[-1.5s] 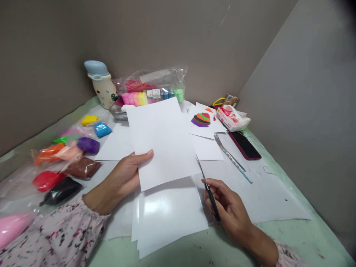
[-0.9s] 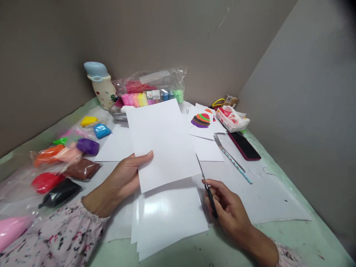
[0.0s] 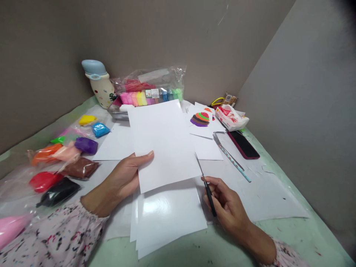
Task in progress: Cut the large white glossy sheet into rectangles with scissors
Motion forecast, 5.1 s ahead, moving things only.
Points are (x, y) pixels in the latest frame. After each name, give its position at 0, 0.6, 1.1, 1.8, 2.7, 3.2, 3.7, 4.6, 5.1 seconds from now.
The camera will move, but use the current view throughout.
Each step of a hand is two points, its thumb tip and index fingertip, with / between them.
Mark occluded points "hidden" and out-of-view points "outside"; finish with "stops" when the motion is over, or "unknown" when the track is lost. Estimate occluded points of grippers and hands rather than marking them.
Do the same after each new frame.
black-handled scissors: (206, 185) (205, 183) (206, 183) (206, 182) (208, 183) (209, 183) (212, 184) stops
white glossy sheet: (163, 145) (163, 145) (166, 146) (166, 147) (169, 150) (170, 150) (170, 153) (171, 152) (170, 149)
left hand: (158, 156)/(160, 146) (158, 155)/(161, 146) (161, 158)/(163, 148) (160, 158)/(163, 148) (162, 161)/(162, 152) (164, 161)/(168, 155) (165, 165)/(171, 159) (168, 167)/(172, 160) (167, 166)/(170, 155)
right hand: (208, 195)/(202, 182) (207, 194)/(201, 181) (208, 194)/(203, 180) (208, 193)/(203, 180) (208, 191)/(204, 179) (209, 189)/(204, 179) (210, 188)/(204, 181) (213, 189)/(205, 181) (215, 189)/(206, 182)

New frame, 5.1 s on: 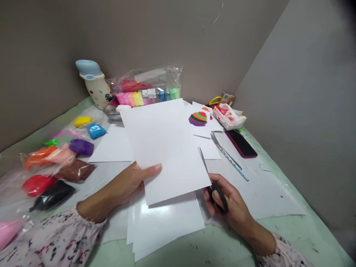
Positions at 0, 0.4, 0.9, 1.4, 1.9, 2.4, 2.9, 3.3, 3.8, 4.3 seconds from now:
white glossy sheet: (166, 150) (165, 149) (168, 152) (168, 153) (167, 153) (167, 153) (168, 155) (168, 155) (169, 156) (169, 162)
left hand: (164, 167)/(167, 156) (163, 167)/(166, 157) (164, 167)/(169, 159) (164, 168)/(170, 160) (165, 170)/(170, 163) (165, 169)/(170, 164) (165, 170)/(172, 167) (166, 170)/(172, 164) (166, 172)/(174, 165) (156, 159)/(162, 163)

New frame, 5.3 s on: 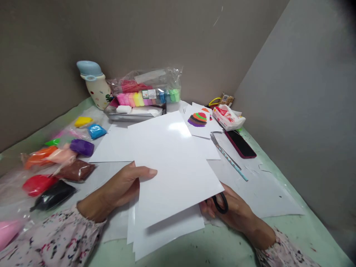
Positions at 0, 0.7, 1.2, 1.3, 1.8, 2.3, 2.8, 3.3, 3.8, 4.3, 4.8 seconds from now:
black-handled scissors: (212, 187) (213, 180) stops
white glossy sheet: (170, 163) (172, 167) (172, 168) (172, 168) (172, 169) (173, 171) (173, 171) (175, 174) (175, 175) (175, 175) (177, 180)
left hand: (159, 174)/(165, 169) (163, 181)/(168, 175) (162, 181)/(168, 172) (162, 181)/(168, 173) (162, 180)/(167, 173) (162, 183)/(165, 185) (162, 183)/(165, 183) (162, 186)/(164, 187) (163, 185)/(165, 186) (162, 170)/(168, 174) (163, 174)/(172, 176)
right hand: (216, 199)/(211, 203) (212, 188)/(201, 174) (211, 186)/(201, 172) (210, 186)/(201, 172) (206, 187)/(198, 175) (209, 183)/(199, 173) stops

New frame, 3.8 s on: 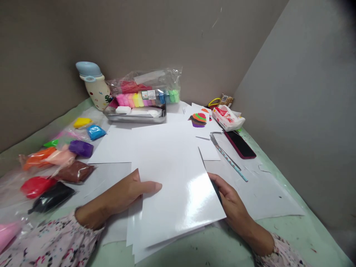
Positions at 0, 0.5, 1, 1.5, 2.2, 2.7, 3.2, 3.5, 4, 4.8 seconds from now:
white glossy sheet: (174, 176) (175, 176) (177, 181) (178, 183) (179, 184) (177, 182) (178, 186) (181, 188) (183, 190) (183, 194)
left hand: (162, 187)/(165, 188) (161, 172)/(168, 176) (163, 175)/(172, 177) (164, 176)/(169, 187) (166, 178)/(171, 189) (165, 173)/(170, 177) (161, 167)/(158, 179) (162, 168)/(155, 184) (162, 170)/(154, 187) (163, 172)/(153, 188)

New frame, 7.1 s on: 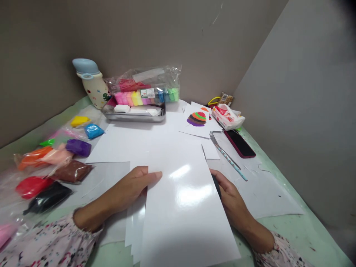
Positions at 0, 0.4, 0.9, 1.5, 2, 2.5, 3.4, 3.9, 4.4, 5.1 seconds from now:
black-handled scissors: (212, 177) (213, 176) (213, 175) (213, 174) (210, 167) (208, 175) (211, 180) stops
white glossy sheet: (181, 200) (181, 200) (182, 203) (183, 206) (172, 182) (165, 169) (151, 157) (148, 156) (148, 151) (137, 144)
left hand: (163, 174)/(152, 190) (163, 174)/(151, 190) (164, 176)/(150, 190) (166, 179)/(152, 196) (159, 169)/(148, 180) (149, 162)/(140, 163) (133, 151)/(137, 141) (132, 148)/(132, 137) (130, 151)/(131, 142) (129, 144)/(124, 137)
right hand: (207, 179)/(200, 172) (209, 178)/(200, 172) (208, 179)/(201, 172) (209, 178)/(202, 172) (208, 176)/(206, 169) (220, 183)/(208, 172) (180, 179)/(179, 172) (186, 174)/(181, 168) (186, 178)/(183, 165) (193, 167)/(189, 165)

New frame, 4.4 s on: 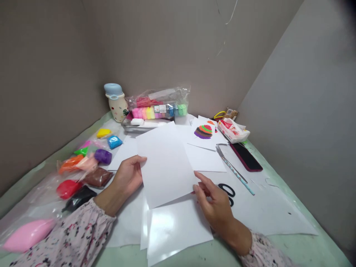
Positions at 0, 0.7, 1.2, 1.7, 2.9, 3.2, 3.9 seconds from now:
white glossy sheet: (164, 162) (155, 155) (146, 158) hidden (132, 182) stops
white glossy sheet: (176, 217) (176, 217) (178, 210) (192, 199) (195, 197) (186, 181) (180, 171)
left hand: (147, 161)/(148, 152) (147, 154)/(142, 148) (143, 153)/(139, 149) unknown
right hand: (196, 188)/(193, 175) (202, 177)/(198, 176) (192, 193)/(199, 180) (203, 186)/(207, 177) (205, 183)/(205, 178) (205, 175)/(204, 171) (205, 173)/(199, 178)

